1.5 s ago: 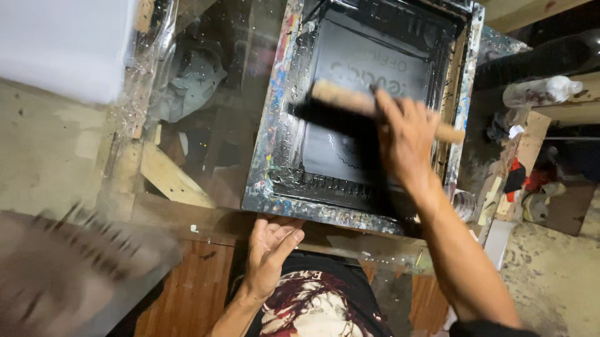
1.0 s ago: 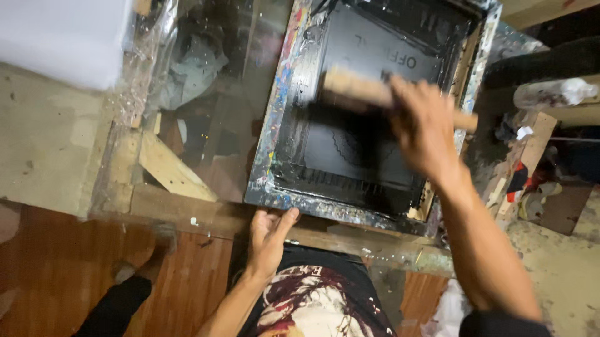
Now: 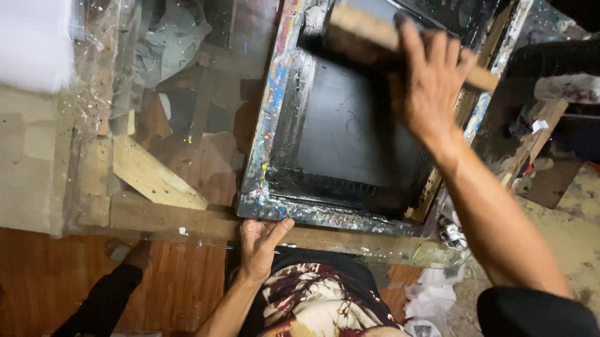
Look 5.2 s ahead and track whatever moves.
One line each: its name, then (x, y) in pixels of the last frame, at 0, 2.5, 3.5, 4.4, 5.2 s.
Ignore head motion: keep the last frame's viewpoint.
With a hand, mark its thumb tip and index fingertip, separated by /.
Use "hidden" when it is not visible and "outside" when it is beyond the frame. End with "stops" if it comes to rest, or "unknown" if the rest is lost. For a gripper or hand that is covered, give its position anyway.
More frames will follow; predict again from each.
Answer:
wooden squeegee: (411, 49) hidden (578, 245) outside (382, 193)
paint-spattered screen printing frame: (375, 98) (508, 27) (500, 147) (376, 92) (381, 94)
clear plastic bag with black logo: hidden (364, 140) (146, 159) hidden hidden
left hand: (292, 224)/(290, 223) (295, 207)/(276, 185) (67, 283)/outside (293, 237)/(270, 239) (293, 234)/(274, 232)
right hand: (392, 82)/(409, 26) outside outside outside (373, 200)/(374, 178)

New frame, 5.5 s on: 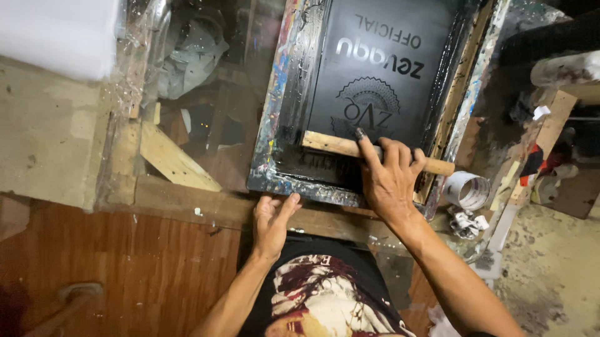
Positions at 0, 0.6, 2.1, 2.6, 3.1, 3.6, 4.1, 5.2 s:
wooden squeegee: (377, 154) (411, 11) hidden hidden hidden (480, 162) (393, 173) (377, 152)
paint-spattered screen printing frame: (375, 80) (369, 83) hidden (471, 19) (457, 36) (415, 77) (383, 84) (375, 80)
clear plastic bag with black logo: hidden hidden (360, 117) (361, 120) (258, 101) (97, 93) (100, 98) (100, 98)
left hand: (295, 204)/(288, 200) (298, 204)/(284, 221) (300, 202)/(276, 173) (304, 185)/(307, 172) (155, 190)/(143, 169) (73, 222)/(4, 235) (303, 236)/(278, 230) (292, 199)/(281, 192)
right hand: (366, 168)/(363, 144) (396, 39)/outside unknown

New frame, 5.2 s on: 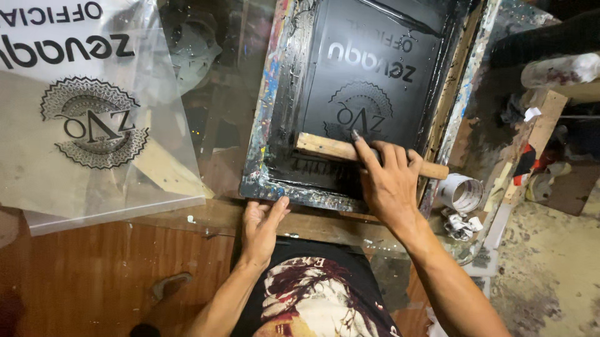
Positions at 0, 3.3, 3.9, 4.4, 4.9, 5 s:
wooden squeegee: (371, 156) hidden hidden hidden (419, 174) (394, 188)
clear plastic bag with black logo: hidden (358, 153) outside outside hidden hidden
left hand: (287, 205)/(276, 198) (296, 204)/(303, 178) outside outside (224, 261)/(207, 216) (301, 253)/(304, 239)

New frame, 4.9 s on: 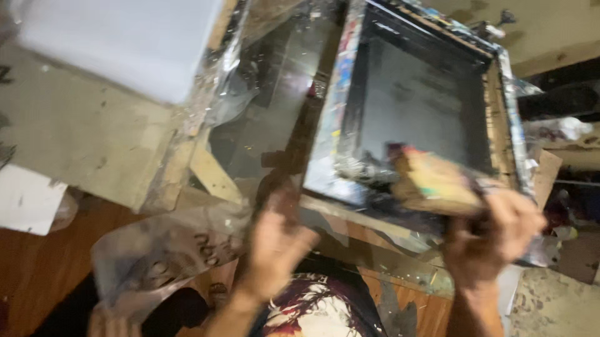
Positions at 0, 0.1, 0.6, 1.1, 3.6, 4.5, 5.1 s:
wooden squeegee: (450, 187) (431, 196) (396, 195) (407, 142) hidden (569, 123) (461, 130)
paint-spattered screen printing frame: (417, 122) (420, 125) (402, 130) (397, 124) hidden (449, 99) (402, 122)
clear plastic bag with black logo: hidden hidden hidden hidden (392, 147) (146, 94) (153, 103)
left hand: (301, 234)/(290, 200) (354, 240)/(357, 230) (326, 221)/(316, 225) (331, 220)/(314, 234) (338, 189)/(336, 167) (89, 194)/(46, 195) (333, 240)/(313, 238)
right hand: (469, 203)/(490, 192) (448, 215)/(458, 195) (392, 204)/(388, 181) (404, 155)/(400, 128) unknown

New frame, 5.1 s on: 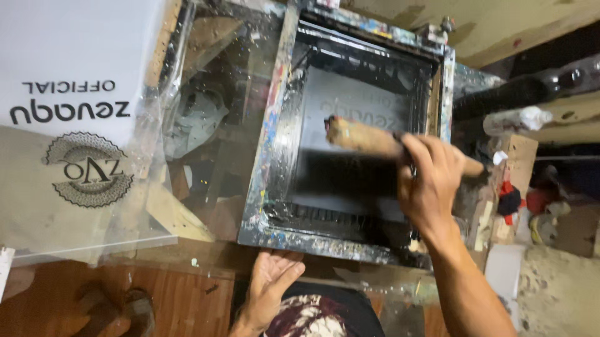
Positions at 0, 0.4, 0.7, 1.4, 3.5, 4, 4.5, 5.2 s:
wooden squeegee: (403, 148) (377, 70) (368, 155) (360, 187) hidden hidden (476, 155) (376, 235)
paint-spattered screen printing frame: (354, 139) (349, 139) (350, 151) (350, 142) (407, 103) (406, 103) (377, 133) (354, 149)
clear plastic bag with black logo: hidden hidden hidden hidden (339, 174) (336, 176) (177, 165) outside
left hand: (299, 272)/(279, 272) (299, 268)/(278, 270) (298, 268)/(277, 272) (294, 249)/(293, 251) (298, 247)/(284, 226) (262, 236)/(264, 214) (95, 261)/(60, 252) (303, 283)/(280, 274)
right hand: (406, 170)/(405, 145) (375, 87)/(369, 61) (363, 166)/(358, 143) (356, 204)/(349, 178) (561, 173)/(538, 161) (554, 183)/(562, 123) (506, 190)/(524, 187) (382, 245)/(375, 225)

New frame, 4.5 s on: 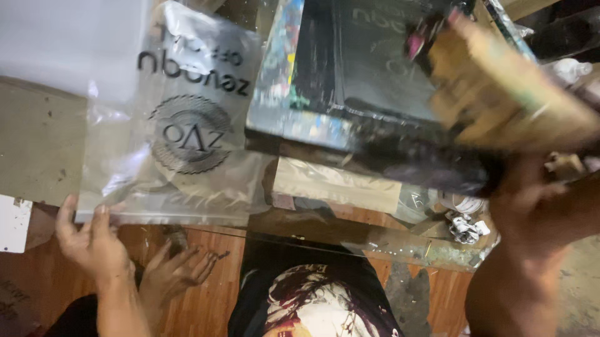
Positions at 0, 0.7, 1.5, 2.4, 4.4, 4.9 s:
wooden squeegee: (506, 94) (388, 193) (397, 12) (367, 158) hidden hidden
paint-spattered screen printing frame: (394, 75) (367, 103) (361, 98) (364, 102) hidden hidden
clear plastic bag with black logo: (183, 120) (57, 283) hidden hidden hidden hidden
left hand: (107, 215)/(73, 204) (311, 241)/(288, 233) (307, 233)/(290, 226) (299, 215)/(295, 209) (302, 205)/(282, 177) (290, 181)/(299, 181)
right hand: (538, 130)/(560, 126) (394, 203)/(387, 182) (395, 36)/outside (362, 177)/(358, 147) unknown

